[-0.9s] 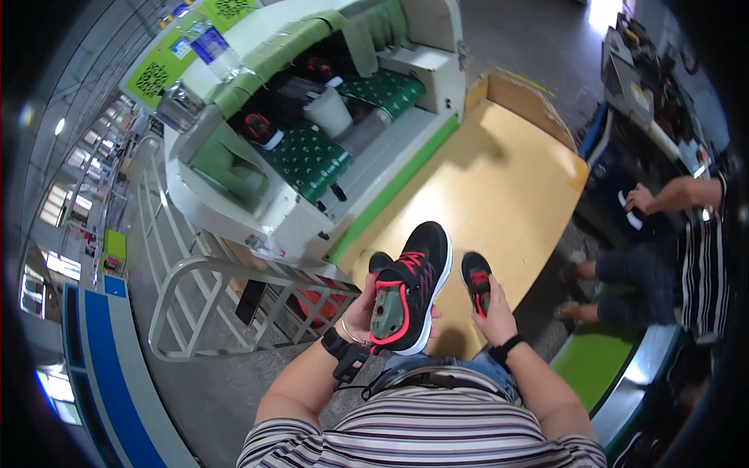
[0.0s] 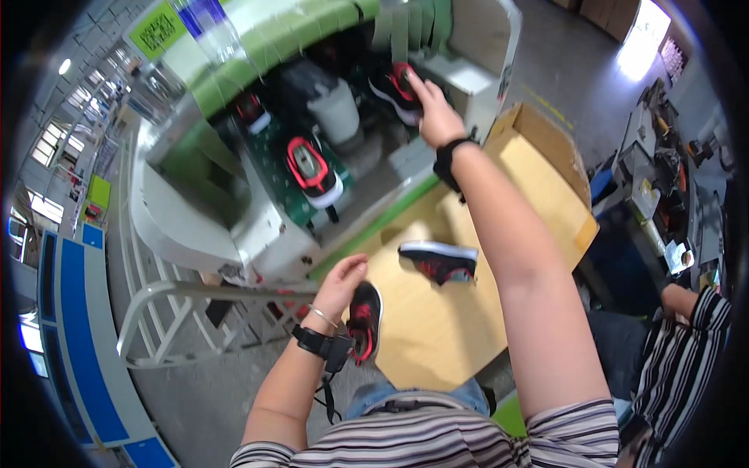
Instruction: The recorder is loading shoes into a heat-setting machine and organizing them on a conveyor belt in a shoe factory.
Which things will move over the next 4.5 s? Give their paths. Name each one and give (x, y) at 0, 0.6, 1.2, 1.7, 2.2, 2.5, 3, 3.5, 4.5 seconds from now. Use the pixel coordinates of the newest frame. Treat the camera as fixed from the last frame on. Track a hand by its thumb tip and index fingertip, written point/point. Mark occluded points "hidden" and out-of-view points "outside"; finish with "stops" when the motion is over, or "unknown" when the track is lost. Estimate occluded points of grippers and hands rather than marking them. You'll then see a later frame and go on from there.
black sneaker with red laces: (398, 91) (374, 99) (374, 99) (374, 99) hidden hidden hidden hidden hidden
black sneaker with red laces: (364, 322) (361, 313) (423, 354) stops
black sneaker with red laces: (439, 262) (447, 301) (451, 329) (446, 317) stops
left hand: (363, 265)/(366, 258) (383, 332)/(360, 304) (386, 349)/(387, 307) (376, 348)/(373, 296) (380, 343)/(375, 294) (382, 344)/(376, 293) unknown
right hand: (422, 113)/(410, 75) (453, 335)/(457, 287) (433, 348)/(459, 319) (428, 336)/(454, 305) stops

